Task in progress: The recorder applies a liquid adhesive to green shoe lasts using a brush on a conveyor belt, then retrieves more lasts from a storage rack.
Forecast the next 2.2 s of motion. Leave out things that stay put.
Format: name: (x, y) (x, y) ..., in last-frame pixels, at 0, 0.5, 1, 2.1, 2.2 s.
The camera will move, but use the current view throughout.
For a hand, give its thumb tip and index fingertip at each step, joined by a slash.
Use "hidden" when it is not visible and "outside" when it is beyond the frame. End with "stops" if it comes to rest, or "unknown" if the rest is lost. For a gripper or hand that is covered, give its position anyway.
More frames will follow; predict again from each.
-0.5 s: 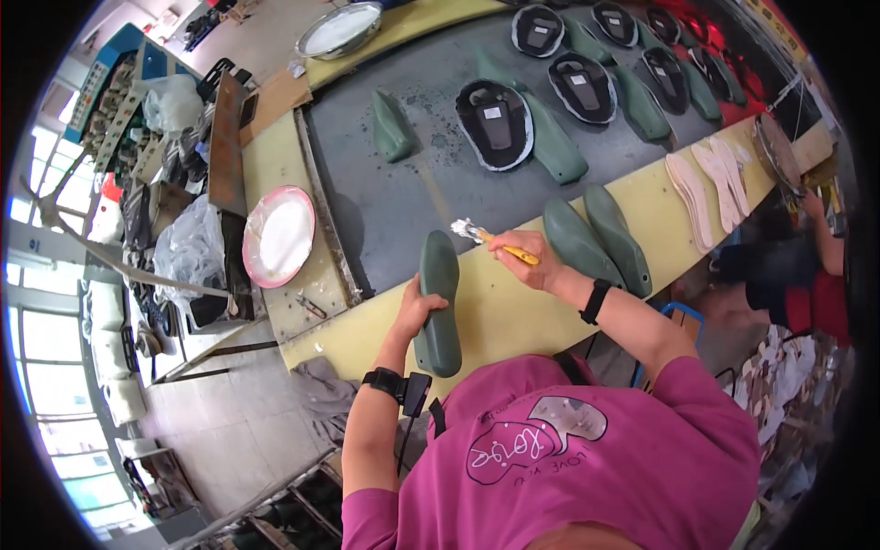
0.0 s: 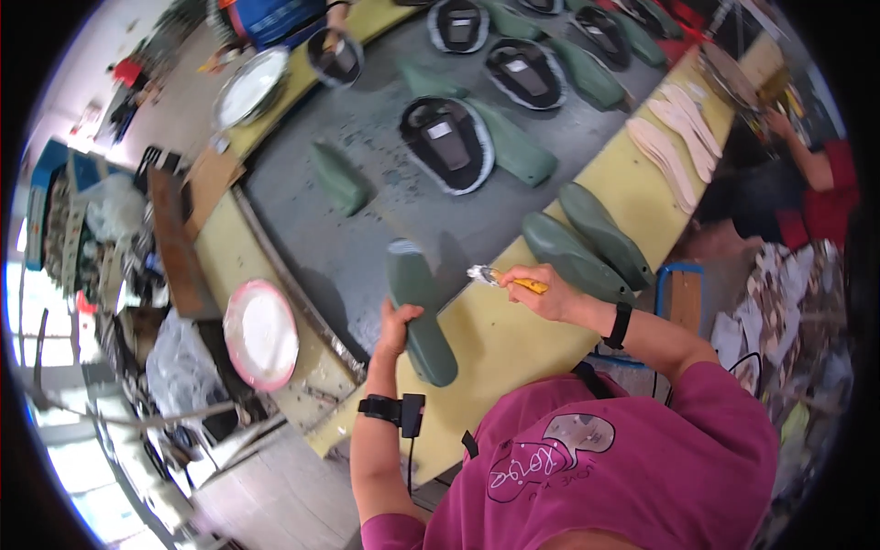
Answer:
yellow-handled glue brush: (507, 280) (606, 231) (575, 257) (484, 289) (477, 296)
green shoe last: (419, 313) (407, 253) (414, 251) stops
green shoe last: (573, 258) (573, 258) (557, 282) (448, 381) (446, 386)
left hand: (417, 310)/(414, 294) (398, 245)/(381, 244) (532, 303)/(504, 288) (445, 367)/(426, 337) (444, 372)/(424, 340)
right hand: (508, 290)/(504, 288) (600, 260)/(605, 248) (567, 287)/(569, 276) (492, 297)/(487, 294) (484, 300)/(478, 299)

